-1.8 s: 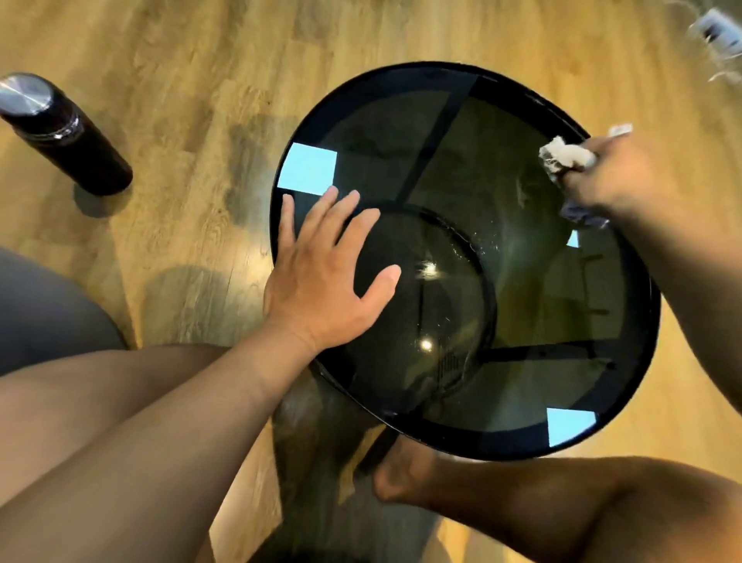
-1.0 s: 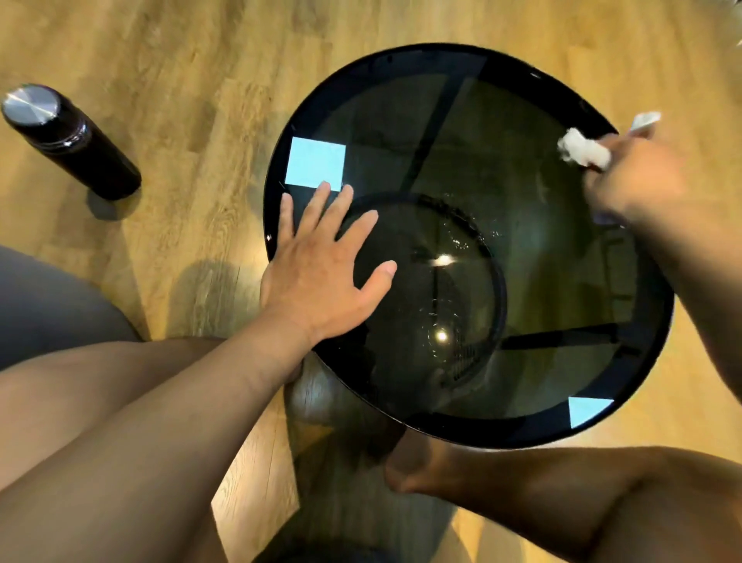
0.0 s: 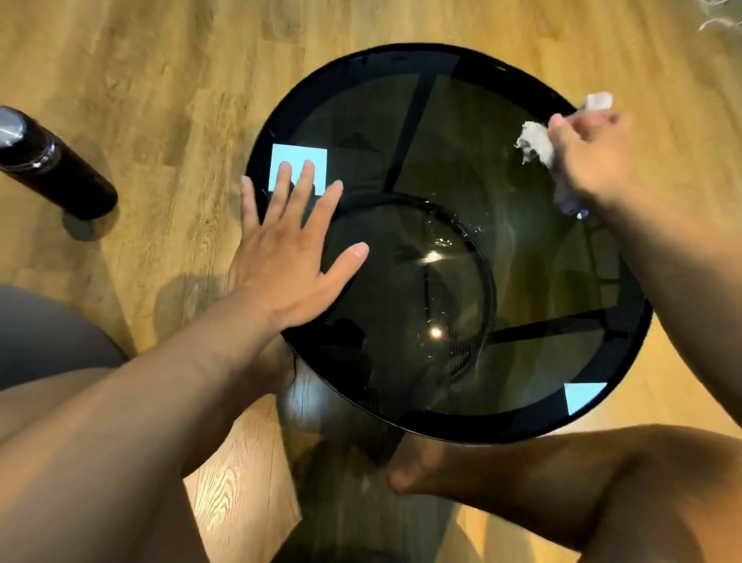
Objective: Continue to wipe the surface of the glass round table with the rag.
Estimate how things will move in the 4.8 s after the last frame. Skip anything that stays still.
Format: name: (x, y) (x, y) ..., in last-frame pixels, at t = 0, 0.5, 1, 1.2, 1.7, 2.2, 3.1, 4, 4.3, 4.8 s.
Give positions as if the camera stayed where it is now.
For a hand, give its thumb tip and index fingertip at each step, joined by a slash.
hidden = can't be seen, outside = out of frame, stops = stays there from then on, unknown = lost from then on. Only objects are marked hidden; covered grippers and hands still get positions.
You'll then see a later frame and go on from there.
white cleaning rag: (554, 149) (430, 132) (551, 118) (444, 120) (593, 158) (358, 261) (594, 240) (653, 261) (356, 366) (639, 308)
left hand: (363, 241)/(337, 180) (351, 227)/(305, 158) (352, 228)/(312, 162) (348, 225)/(315, 164) (333, 217)/(308, 168) (310, 209)/(291, 165) (309, 207)/(294, 171) (316, 207)/(297, 174) stops
right hand: (546, 125)/(552, 135) (420, 134)/(426, 110) (539, 131)/(532, 120) (430, 137)/(421, 128) (599, 163)/(591, 146) (390, 281)/(372, 256) (594, 258)/(586, 235) (639, 277)/(646, 249) (344, 386)/(355, 353) (618, 304)/(624, 302)

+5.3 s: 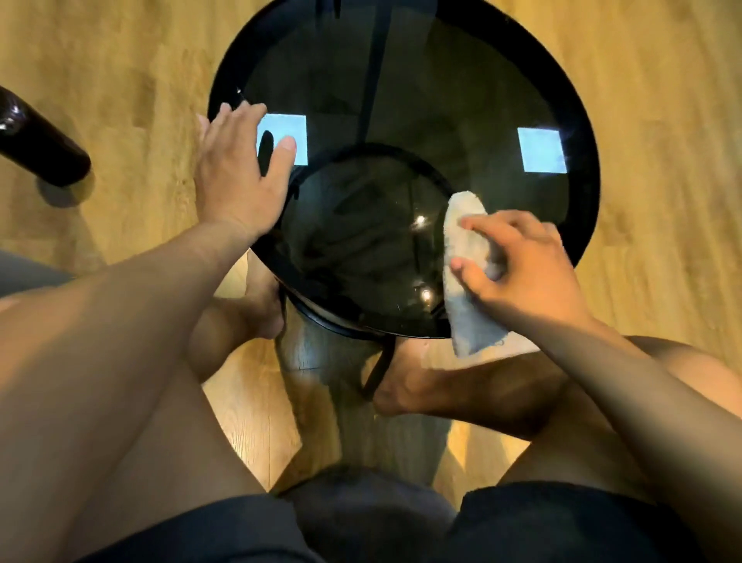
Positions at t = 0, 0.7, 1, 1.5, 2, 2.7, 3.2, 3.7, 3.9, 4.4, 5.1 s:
white cleaning rag: (471, 275) (572, 195) (323, 206) (547, 169) (429, 170) (380, 183) (350, 121) (539, 214) (424, 177) (580, 242) (395, 341)
left hand: (280, 134)/(258, 108) (275, 133)/(255, 105) (267, 131)/(255, 104) (265, 129)/(251, 102) (281, 136)/(260, 105) (280, 135)/(258, 103) (274, 130)/(254, 100) (266, 131)/(243, 97) (272, 131)/(249, 98) (274, 133)/(249, 99) (253, 126)/(237, 98)
right hand: (458, 255)/(461, 220) (568, 166)/(573, 146) (317, 210)/(321, 175) (526, 139)/(542, 125) (423, 138)/(419, 104) (396, 161)/(386, 128) (340, 122)/(340, 96) (529, 190)/(537, 166) (406, 180)/(414, 157) (593, 267)/(573, 239) (345, 318)/(341, 313)

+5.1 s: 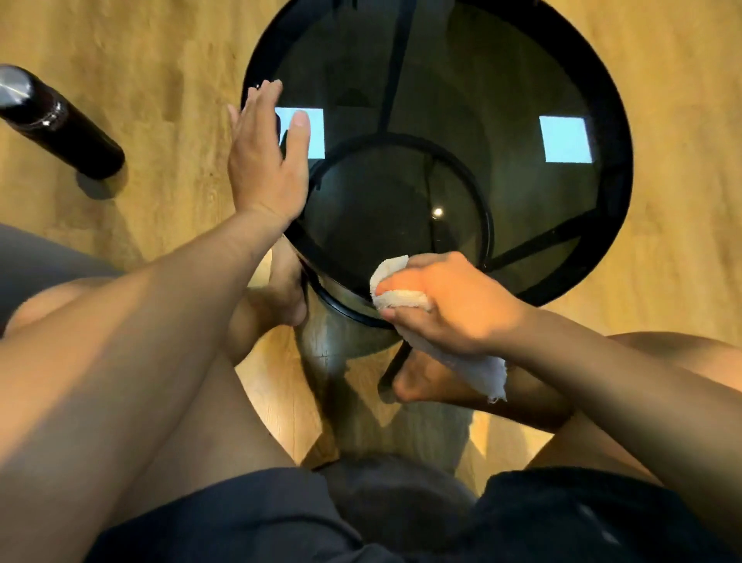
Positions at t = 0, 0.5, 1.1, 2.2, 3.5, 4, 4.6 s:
white cleaning rag: (427, 325) (303, 201) (404, 14) (401, 342) (258, 142) (266, 41) (247, 103)
left hand: (289, 115)/(273, 88) (207, 24)/(210, 7) (316, 94)/(292, 53) (330, 183)/(315, 132) (260, 164)/(242, 152) (256, 58)/(253, 60) (266, 114)/(236, 96)
right hand: (378, 302)/(373, 297) (254, 145)/(246, 115) outside (389, 269)/(398, 282) (262, 149)/(289, 142) (258, 48)/(289, 52) (234, 85)/(242, 101)

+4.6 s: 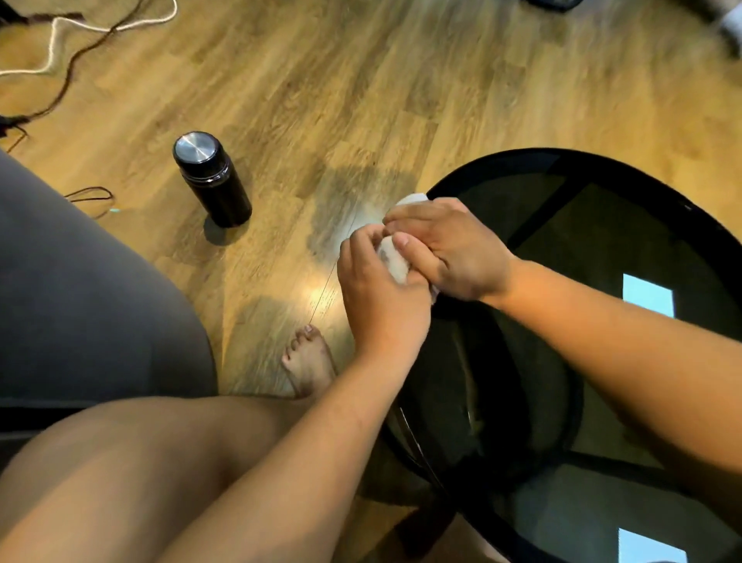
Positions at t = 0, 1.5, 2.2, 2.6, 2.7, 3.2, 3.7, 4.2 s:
white cleaning rag: (402, 250) (697, 234) outside outside outside outside outside (529, 513)
left hand: (418, 267)/(395, 242) (475, 298)/(451, 265) (659, 507)/(641, 433) (656, 519)/(652, 444) (658, 516)/(652, 442) (660, 512)/(652, 437) outside/(567, 476) (422, 457)/(395, 403)
right hand: (400, 234)/(393, 240) (721, 224)/(737, 241) outside outside outside outside outside outside/(543, 480)

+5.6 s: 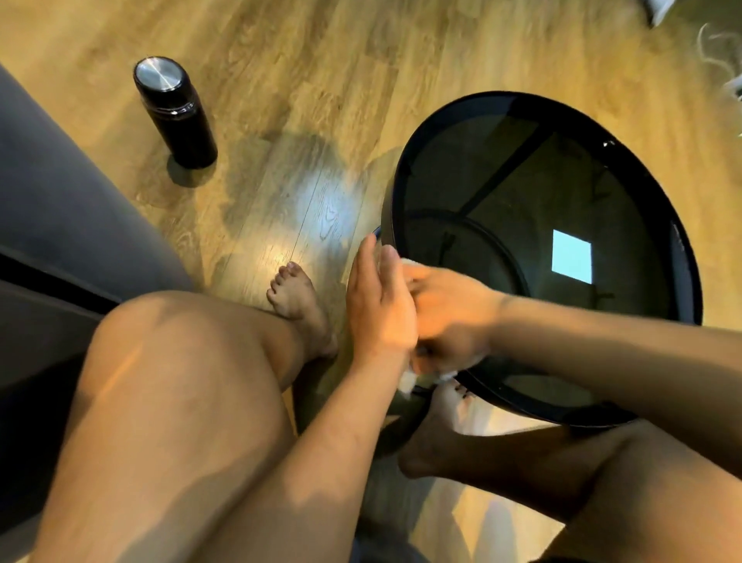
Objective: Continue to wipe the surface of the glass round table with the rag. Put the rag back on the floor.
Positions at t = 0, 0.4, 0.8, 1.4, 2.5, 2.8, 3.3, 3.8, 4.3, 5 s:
white cleaning rag: (417, 342) (384, 153) (510, 221) (688, 316) (609, 416) (650, 431) outside (711, 461) outside (622, 458)
left hand: (384, 246)/(371, 230) (457, 284)/(417, 238) (482, 304)/(454, 254) (511, 323)/(488, 267) (666, 405)/(592, 357) (668, 325)/(615, 332) outside outside/(698, 287) outside (606, 451)/(592, 436)
right hand: (406, 340)/(410, 327) (386, 140)/(399, 148) unknown

